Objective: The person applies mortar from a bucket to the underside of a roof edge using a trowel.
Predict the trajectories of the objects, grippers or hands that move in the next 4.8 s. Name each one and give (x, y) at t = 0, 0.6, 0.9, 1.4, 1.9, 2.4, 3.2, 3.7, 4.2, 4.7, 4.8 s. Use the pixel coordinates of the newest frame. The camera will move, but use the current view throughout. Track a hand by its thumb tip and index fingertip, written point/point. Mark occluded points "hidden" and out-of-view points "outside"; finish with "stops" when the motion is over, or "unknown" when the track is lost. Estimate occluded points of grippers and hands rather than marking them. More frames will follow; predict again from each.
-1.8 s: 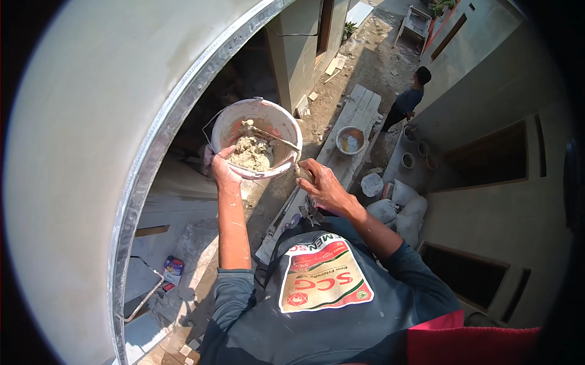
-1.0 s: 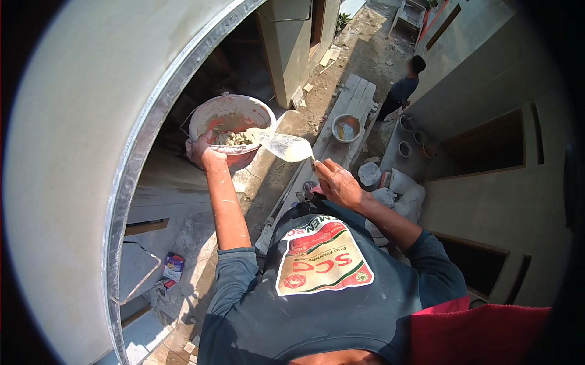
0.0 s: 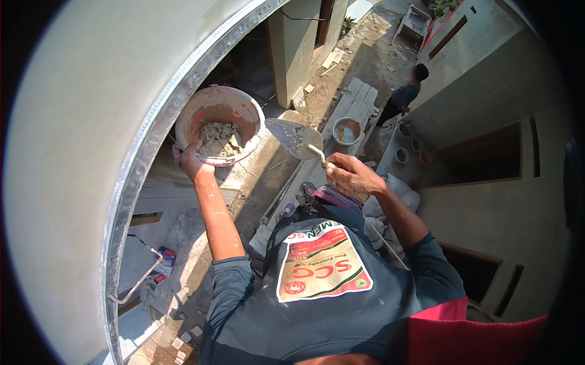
mortar bucket: (219, 126) (232, 126) (228, 138) (241, 160) (258, 163) (273, 165) (274, 163) (283, 161) (292, 152) (292, 151) (296, 148)
wooden-handled trowel: (311, 148) (297, 155) (293, 150) (299, 157) (274, 162) (295, 177) (296, 174) (296, 163) (314, 167) (324, 153) (333, 144)
left hand: (198, 142)/(185, 134) (207, 140)/(195, 133) (199, 151)/(188, 133) (214, 168)/(210, 153) (228, 178)/(224, 151) (240, 175)/(238, 154) (241, 175)/(237, 150) (252, 171)/(247, 145) (263, 159)/(258, 134) (262, 159)/(258, 133) (270, 151)/(265, 130)
right hand: (329, 171)/(327, 169) (323, 180)/(316, 165) (317, 175)/(312, 160) (315, 187)/(315, 170) (296, 193)/(287, 168) unknown

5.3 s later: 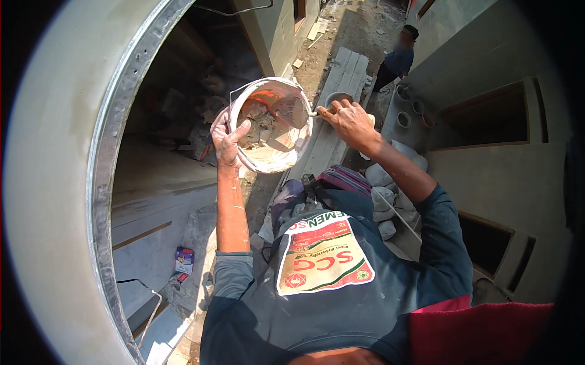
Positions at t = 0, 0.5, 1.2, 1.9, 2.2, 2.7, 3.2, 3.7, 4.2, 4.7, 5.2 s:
mortar bucket: (268, 125) (264, 125) (277, 133) (267, 135) (266, 142) (255, 150) (244, 128) (234, 126) (230, 132) (222, 131) (209, 118)
wooden-handled trowel: (303, 112) (278, 140) (282, 130) (300, 131) (289, 150) (272, 152) (263, 123) (254, 122) (249, 119) (247, 102) (245, 90)
left hand: (249, 122)/(243, 109) (238, 125)/(230, 110) (253, 134)/(247, 118) (233, 144)/(228, 131) (239, 143)/(234, 131) (232, 151)/(231, 142) (218, 139)/(220, 135) (213, 139)/(213, 131) (212, 145)/(207, 136) (201, 149)/(196, 139) (181, 139)/(177, 123)
right hand: (334, 118)/(323, 108) (312, 148)/(295, 139) (307, 138)/(300, 127) (330, 155)/(318, 135) (313, 166)/(303, 153) (285, 160)/(288, 165) (279, 131)/(278, 127) (272, 133)/(268, 126) (268, 126)/(265, 121) (268, 115)/(261, 102) (267, 107)/(262, 92)

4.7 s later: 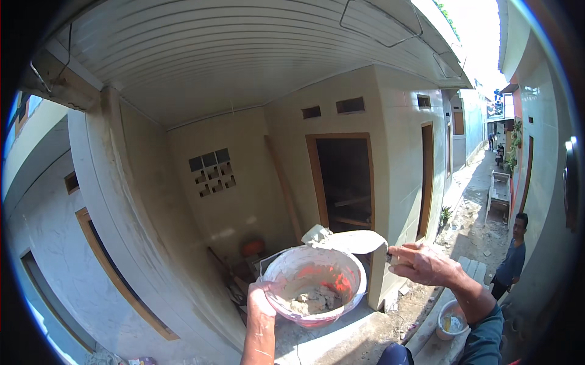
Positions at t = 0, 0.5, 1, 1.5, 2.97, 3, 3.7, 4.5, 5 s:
mortar bucket: (314, 284) (316, 244) (320, 250) (341, 290) (319, 340) (320, 339) (316, 353) (323, 349) (316, 347)
wooden-handled trowel: (375, 243) (382, 218) (396, 217) (367, 300) (342, 352) (343, 351) (344, 354) (344, 358) (341, 358)
left hand: (274, 284)/(277, 273) (267, 240)/(276, 224) (271, 247)/(280, 231) (303, 294)/(302, 274) (287, 340)/(293, 328) (288, 341)/(294, 328) (296, 348)/(300, 338) (296, 348)/(299, 337) (292, 346)/(297, 335)
right hand: (395, 271)/(391, 251) (402, 250)/(401, 229) (414, 255)/(414, 231) (385, 316)/(388, 309) outside outside (344, 311)/(381, 265) (369, 325)/(392, 286) (346, 334)/(359, 296)

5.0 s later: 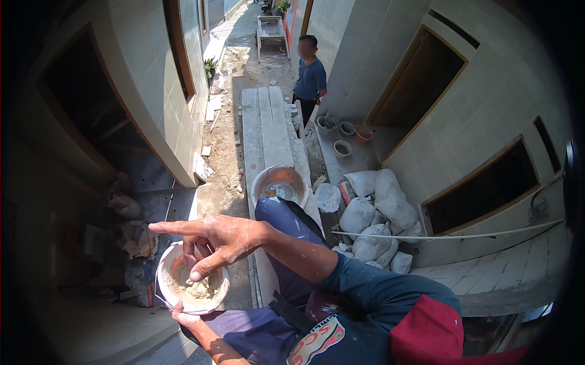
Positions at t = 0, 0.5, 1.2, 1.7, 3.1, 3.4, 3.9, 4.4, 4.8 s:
mortar bucket: (193, 278) (194, 280) (193, 279) (196, 288) (201, 270) stops
wooden-handled trowel: (222, 265) (220, 269) (221, 270) (222, 279) (230, 264) (224, 266) (233, 264) (233, 265) (224, 262)
yellow sponge: (271, 194) (271, 194) (271, 194) (268, 197) (280, 176) (217, 256) (267, 182) hidden hidden
left hand: (180, 302)/(170, 287) (180, 304)/(169, 290) (178, 305)/(169, 292) (182, 314)/(171, 298) (183, 291)/(172, 275) (185, 287)/(173, 270) (188, 293)/(176, 276) stops
right hand: (195, 279)/(156, 218) (435, 176)/(381, 67) (342, 106)/(308, 101) (256, 206)/(267, 208) (271, 166)/(274, 162) (198, 260)/(198, 248) (259, 177)/(261, 168) (265, 185)/(267, 182) (235, 264)/(233, 249)

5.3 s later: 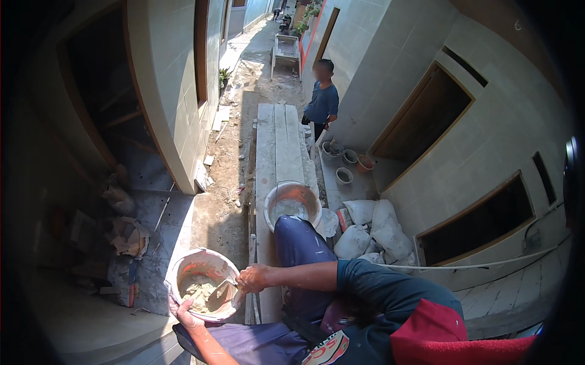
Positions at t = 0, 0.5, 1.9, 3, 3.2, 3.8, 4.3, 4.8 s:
mortar bucket: (206, 285) (210, 285) (201, 284) (210, 283) (209, 283) (208, 286) (212, 287) (219, 289)
wooden-handled trowel: (229, 288) (229, 281) (223, 270) (222, 271) (220, 270) (224, 270) (237, 283) (242, 286)
left hand: (192, 301)/(177, 283) (197, 297)/(184, 278) (188, 290)/(172, 281) (199, 299)/(180, 281) (197, 300)/(175, 282) (198, 301)/(181, 283) (197, 307)/(177, 287) (202, 308)/(184, 286)
right hand: (244, 291)/(246, 282) (246, 288)/(248, 282) (239, 285)/(242, 277) (239, 282)/(237, 278) (238, 283)/(236, 278) (239, 282)/(238, 278) (241, 278)/(238, 263) (274, 268)/(257, 198)

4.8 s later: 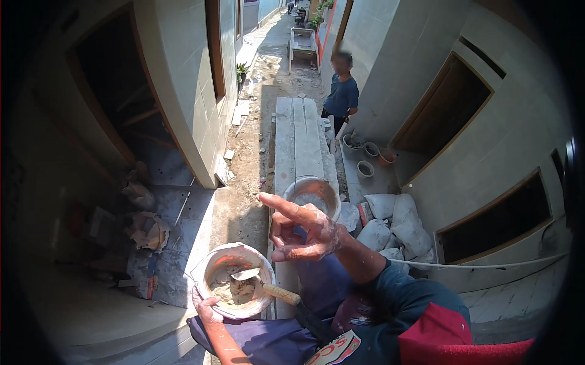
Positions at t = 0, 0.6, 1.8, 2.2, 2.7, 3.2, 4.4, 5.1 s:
mortar bucket: (234, 280) (232, 281) (225, 277) (221, 278) (222, 277) (220, 277) (214, 278) (219, 289)
wooden-handled trowel: (257, 278) (254, 279) (240, 269) (236, 268) (238, 268) (239, 269) (236, 254) (237, 263)
left hand: (216, 300)/(199, 278) (216, 300)/(201, 279) (209, 293)/(193, 275) (206, 293)/(190, 277) (209, 294)/(194, 277) (209, 293)/(191, 276) (194, 290)/(177, 278) (204, 315)/(183, 301)
right hand: (283, 262)/(267, 192) (298, 228)/(281, 186) (262, 281)/(265, 275) (258, 277)/(255, 269) (259, 277)/(259, 270) (256, 274)/(256, 268) (265, 264)/(260, 251) (268, 273)/(262, 261)

